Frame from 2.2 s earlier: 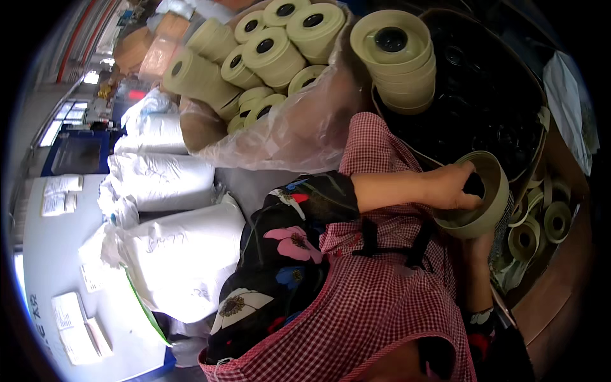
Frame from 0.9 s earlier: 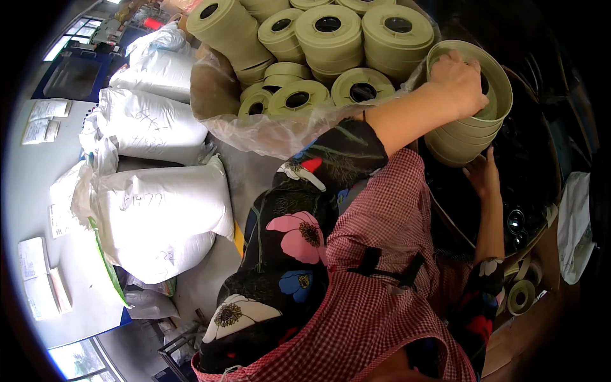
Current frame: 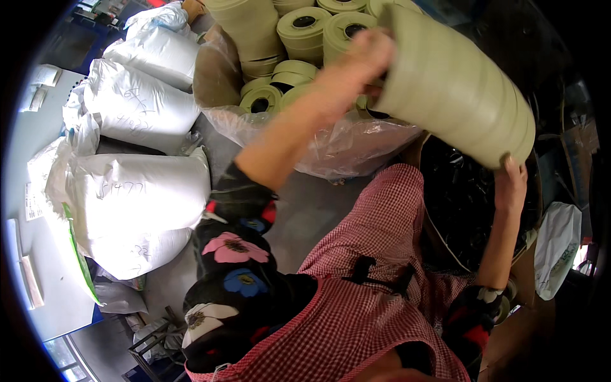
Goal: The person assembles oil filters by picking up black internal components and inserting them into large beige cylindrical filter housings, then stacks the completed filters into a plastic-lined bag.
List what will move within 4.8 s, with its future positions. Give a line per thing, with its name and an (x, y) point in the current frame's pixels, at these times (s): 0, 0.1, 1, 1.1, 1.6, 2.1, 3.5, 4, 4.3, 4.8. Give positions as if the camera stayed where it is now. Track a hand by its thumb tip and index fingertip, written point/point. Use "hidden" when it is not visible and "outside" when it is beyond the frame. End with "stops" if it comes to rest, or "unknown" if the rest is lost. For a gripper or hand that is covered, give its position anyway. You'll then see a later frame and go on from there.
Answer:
tall stack of beige filter housings: (460, 91) (415, 62) (254, 61) (261, 61) (247, 76) (221, 79) (255, 81) stops
beige filter housing with black insert: (396, 59) (326, 52) (239, 94) (249, 97) hidden hidden hidden hidden hidden hidden
beige filter housing: hidden hidden hidden hidden hidden hidden (462, 277) (467, 312) (495, 301) (467, 282)
black threaded insert: hidden hidden hidden hidden hidden hidden hidden (436, 198) (475, 263) (465, 282)
left hand: (389, 44)/(397, 45) (304, 16)/(342, 22) (219, 74)/(234, 70) (229, 81)/(242, 79) (226, 64)/(235, 67) (200, 65)/(210, 69) (435, 208)/(439, 190) (436, 211)/(435, 201) (466, 269)/(469, 262) (462, 283)/(469, 265)
right hand: (510, 154)/(508, 135) (487, 111)/(491, 94) (270, 32)/(269, 11) (274, 30)/(269, 9) (252, 57)/(230, 44) (241, 94)/(213, 78) (459, 277)/(454, 282) (470, 317)/(466, 316) (480, 311)/(488, 308) (440, 316)/(476, 308)

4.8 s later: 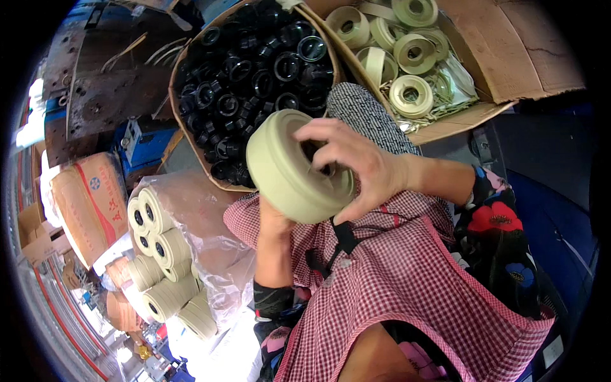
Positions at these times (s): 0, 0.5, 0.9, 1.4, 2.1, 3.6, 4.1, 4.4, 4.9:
beige filter housing: (298, 167) (304, 162) (250, 155) (257, 151) (257, 151) (257, 151) (257, 151) (257, 151) (273, 159)
black threaded insert: (313, 153) (268, 153) (244, 153) (257, 151) (257, 151) (257, 151) (257, 151) (257, 151) hidden
beige filter housing: hidden hidden hidden hidden hidden (314, 175) (314, 163) (297, 158) (262, 137)
black threaded insert: hidden hidden hidden hidden (281, 112) hidden (293, 173) (281, 164) (259, 138)
left hand: (300, 176)/(289, 153) (302, 167)/(300, 152) (256, 157)/(235, 141) (244, 88)/(239, 74) (296, 110)/(287, 109) (301, 170)/(320, 157) (293, 174)/(299, 164) (287, 169)/(271, 149) (263, 137)/(241, 125)
right hand: (340, 212)/(317, 163) (338, 168)/(351, 187) (422, 58)/(429, 60) (431, 81)/(437, 90) (450, 76)/(446, 82) (350, 209)/(321, 186) (321, 143)/(321, 156) (308, 140)/(305, 148) (277, 126)/(279, 107)

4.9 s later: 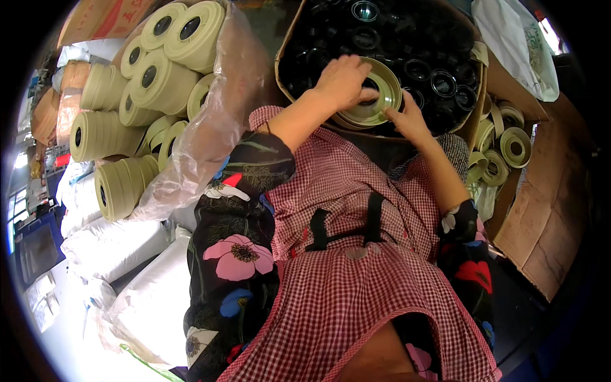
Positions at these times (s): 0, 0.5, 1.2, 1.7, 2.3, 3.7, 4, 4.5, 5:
beige filter housing: (359, 117) (357, 108) (110, 139) (129, 151) hidden hidden hidden hidden hidden
beige filter housing: (368, 92) (360, 94) (83, 140) (117, 156) hidden hidden hidden hidden hidden
beige filter housing: hidden hidden hidden hidden hidden (483, 151) (498, 149) (392, 54) (404, 54)
black threaded insert: hidden hidden hidden hidden hidden hidden (404, 79) (398, 49) (397, 47)
left hand: (375, 96)/(367, 65) (329, 91)/(324, 70) (85, 140)/(86, 114) (116, 156)/(112, 154) (106, 136)/(102, 140) (448, 97)/(449, 71) (404, 98)/(418, 85) (371, 45)/(378, 42) (390, 37)/(390, 37)
right hand: (390, 100)/(397, 89) (381, 113)/(382, 100) (369, 127)/(363, 118) (363, 130)/(357, 126) (406, 121)/(400, 114) (479, 162)/(481, 158) (508, 145)/(512, 133) (425, 43)/(414, 38) (409, 49)/(402, 47)

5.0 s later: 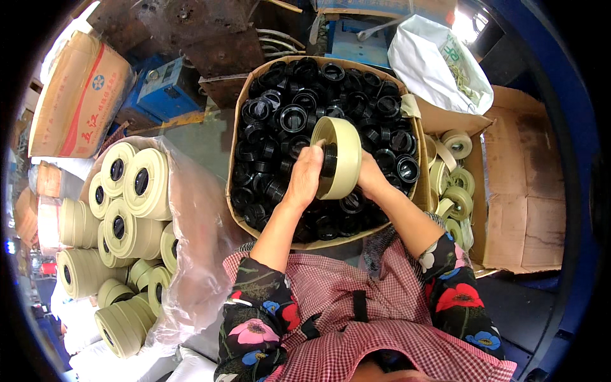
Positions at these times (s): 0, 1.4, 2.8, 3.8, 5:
beige filter housing: (338, 158) (290, 162) (257, 199) stops
black threaded insert: (328, 159) hidden (253, 194) (253, 194) hidden
beige filter housing: hidden hidden (429, 167) (325, 170) (250, 186)
black threaded insert: hidden hidden (311, 192) (308, 169) (246, 183)
left hand: (319, 148)/(321, 142) (291, 168)/(279, 146) (316, 205)/(307, 202) (326, 176)/(312, 151) (256, 190)/(242, 167)
right hand: (340, 149)/(334, 146) (328, 161)/(331, 176) (432, 173)/(435, 168) (337, 171)/(332, 146) (354, 146)/(357, 161)

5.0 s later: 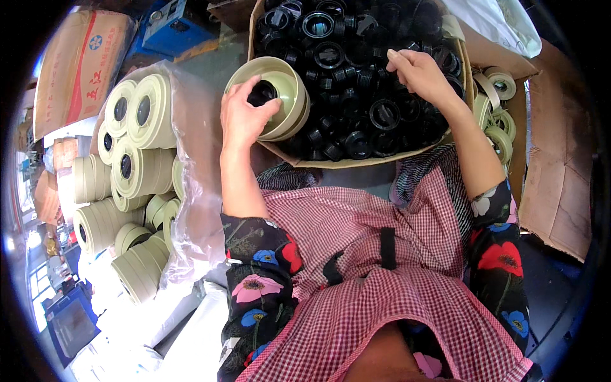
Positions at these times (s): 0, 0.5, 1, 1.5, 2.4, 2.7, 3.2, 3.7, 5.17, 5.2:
beige filter housing: hidden hidden (469, 84) (469, 104) (387, 56) (369, 62) (362, 66) (369, 62) (369, 71) (369, 71)
black threaded insert: hidden hidden hidden (375, 111) (390, 51) (355, 58) (353, 60) (352, 63) hidden hidden
left hand: (275, 102)/(257, 78) (277, 104)/(263, 79) (381, 135)/(378, 112) (375, 134)/(367, 122) (354, 76)/(351, 65) (362, 79)/(352, 65) (363, 68)/(356, 57) (372, 78)/(350, 49) (369, 70)/(360, 64) (370, 70)/(358, 63)
right hand: (391, 52)/(395, 71) (400, 52)/(398, 65) (476, 77)/(476, 78) (459, 109)/(458, 107) (426, 39)/(407, 39) (378, 57)/(371, 47) (384, 57)/(370, 43) (383, 63)/(375, 48) (384, 53)/(374, 48) (385, 50)/(375, 49)

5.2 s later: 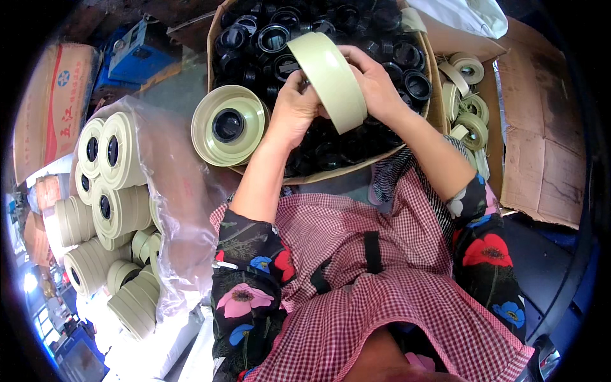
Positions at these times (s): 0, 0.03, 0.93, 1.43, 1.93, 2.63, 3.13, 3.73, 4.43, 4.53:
beige filter housing: (327, 82) (327, 82) (330, 90) (343, 92) (330, 84) (270, 84) (227, 118) (215, 131) stops
black threaded insert: hidden hidden hidden (329, 90) (313, 80) (254, 99) (222, 113) (213, 130) stops
left hand: (329, 79)/(320, 73) (329, 80)/(318, 72) (332, 91)/(322, 83) (345, 102)/(321, 71) (332, 86)/(316, 68) (278, 86)/(264, 74) (235, 118)/(206, 103) (329, 111)/(322, 85) (346, 124)/(340, 115) (355, 118)/(346, 111)
right hand: (342, 59)/(332, 54) (343, 56)/(333, 56) (340, 65)/(329, 61) (343, 74)/(336, 85) (338, 72)/(350, 102) (348, 50)/(353, 72) (339, 66)/(344, 79) (434, 44)/(428, 48) (445, 103)/(453, 102) (450, 101)/(459, 101)

